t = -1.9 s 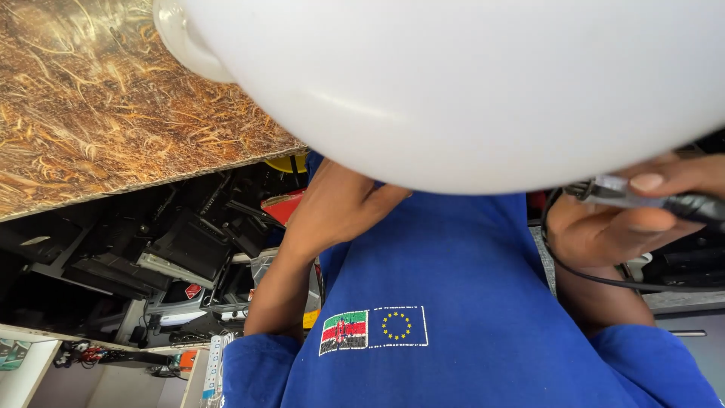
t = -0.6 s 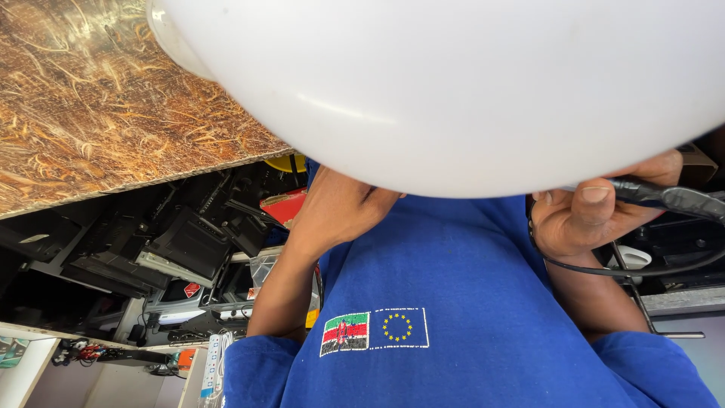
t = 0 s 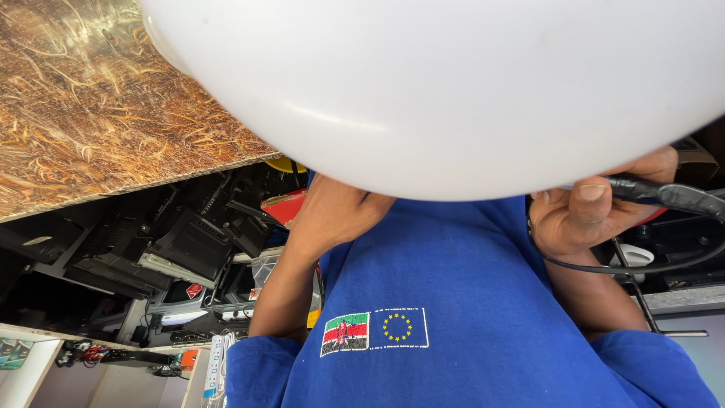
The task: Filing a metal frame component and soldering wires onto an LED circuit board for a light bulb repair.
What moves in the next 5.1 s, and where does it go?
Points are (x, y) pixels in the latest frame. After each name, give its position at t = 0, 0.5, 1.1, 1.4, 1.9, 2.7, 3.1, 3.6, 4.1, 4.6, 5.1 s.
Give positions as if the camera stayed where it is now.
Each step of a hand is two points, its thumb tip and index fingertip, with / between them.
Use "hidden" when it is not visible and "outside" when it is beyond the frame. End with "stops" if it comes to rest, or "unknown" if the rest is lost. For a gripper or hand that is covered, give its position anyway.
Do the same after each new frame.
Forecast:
soldering iron: (614, 187) (614, 186) (615, 187) (616, 189) (613, 188) (616, 188) (570, 213) (550, 289) (614, 281) (646, 262) (611, 236)
white spool of solder wire: (162, 43) (162, 43) (162, 43) (162, 43) (162, 43) (162, 43) (162, 43) (162, 43) (162, 43) (255, 231) (354, 267)
left hand: (389, 179)/(382, 182) (388, 180)/(382, 181) (387, 181)/(382, 180) (385, 183)/(382, 181) (384, 186)/(379, 185) (385, 184)/(380, 184) (406, 169)/(399, 190) (401, 198)/(394, 190) (270, 56)/(127, 35) (299, 211)/(229, 214) (397, 242)/(355, 255)
right hand: (595, 175)/(595, 172) (595, 174)/(602, 167) (594, 172)/(596, 169) (594, 172)/(596, 169) (595, 173)/(607, 163) (603, 173)/(605, 169) (613, 234)/(610, 207) (599, 333)/(602, 283) (668, 326)/(622, 281) (700, 286)/(679, 254) (664, 250)/(642, 228)

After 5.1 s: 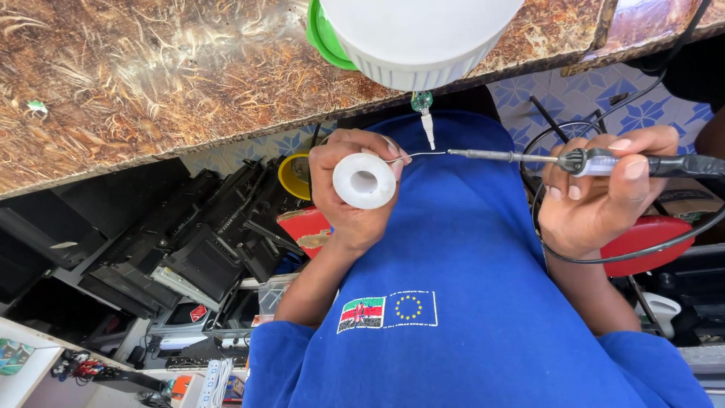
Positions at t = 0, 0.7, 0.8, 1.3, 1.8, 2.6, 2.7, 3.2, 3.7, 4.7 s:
soldering iron: (587, 162) (578, 163) (577, 163) (575, 162) (602, 146) (612, 119) (607, 116) (563, 129) (567, 185) (565, 187)
white spool of solder wire: (364, 179) (359, 179) (358, 179) (361, 178) (307, 112) (286, 99) stops
left hand: (402, 160)/(365, 161) (395, 160)/(359, 162) (396, 160)/(359, 162) (398, 160)/(361, 161) (328, 95)/(291, 81) (408, 138)/(409, 142) (427, 133)/(418, 133) (425, 125)/(428, 131) stops
right hand: (629, 161)/(613, 156) (621, 163)/(607, 154) (619, 163)/(606, 153) (617, 161)/(606, 153) (643, 147)/(626, 140) (653, 117)/(622, 115) (650, 115)/(620, 112) (599, 120)/(591, 131) (609, 204)/(576, 188) (599, 195)/(567, 211)

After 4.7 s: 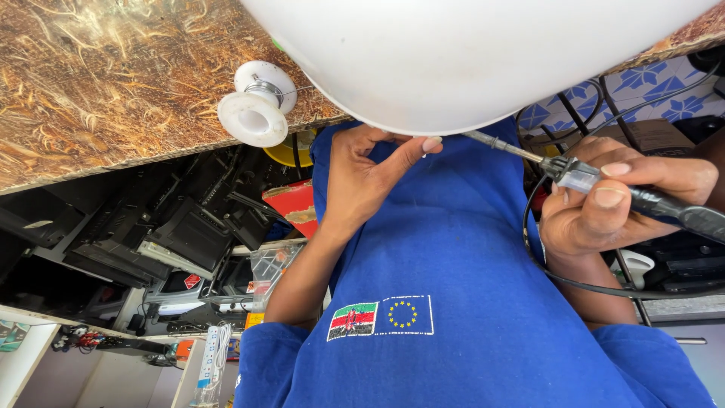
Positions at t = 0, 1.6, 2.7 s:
soldering iron: (572, 175) (597, 172) (630, 179)
left hand: (434, 141)/(434, 146) (436, 141)/(435, 147) (447, 151)/(440, 140)
right hand: (609, 186)/(571, 200) (598, 169)/(645, 151) (570, 184)/(602, 187)

